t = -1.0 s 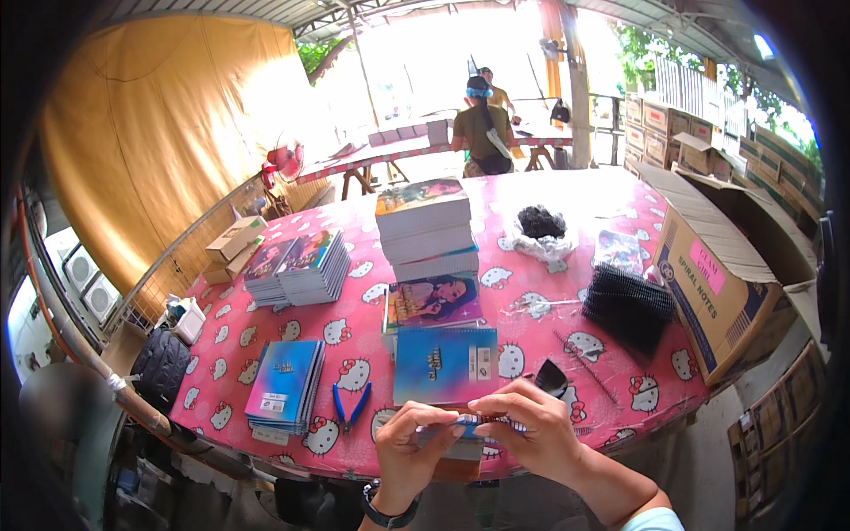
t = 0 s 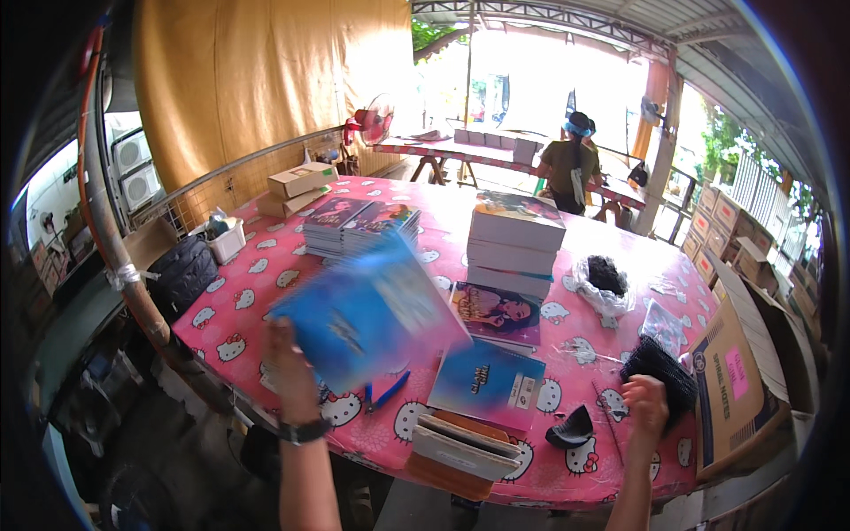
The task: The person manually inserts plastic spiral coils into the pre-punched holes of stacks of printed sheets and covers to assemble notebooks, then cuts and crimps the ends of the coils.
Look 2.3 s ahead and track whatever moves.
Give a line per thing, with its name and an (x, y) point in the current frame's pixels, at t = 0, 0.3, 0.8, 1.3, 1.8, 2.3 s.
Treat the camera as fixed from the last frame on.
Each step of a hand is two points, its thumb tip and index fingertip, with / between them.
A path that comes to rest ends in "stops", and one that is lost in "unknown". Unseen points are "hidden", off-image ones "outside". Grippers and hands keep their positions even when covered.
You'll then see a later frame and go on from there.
blue spiral-bound notebook: (365, 313) (300, 335) (309, 339) stops
unbound notebook with blue cover: (487, 382) (487, 382) (485, 382) (478, 384) (502, 423) (462, 442)
left hand: (297, 331)/(296, 328) (259, 348)/(252, 348) (282, 360)/(250, 338) (431, 386)/(432, 369) (430, 410)/(426, 393) (399, 420)/(398, 384)
right hand: (625, 395)/(627, 380) (544, 402)/(552, 387) (522, 374)/(530, 361) (507, 405)/(514, 390) (529, 458)/(528, 441) (484, 485)/(515, 431)

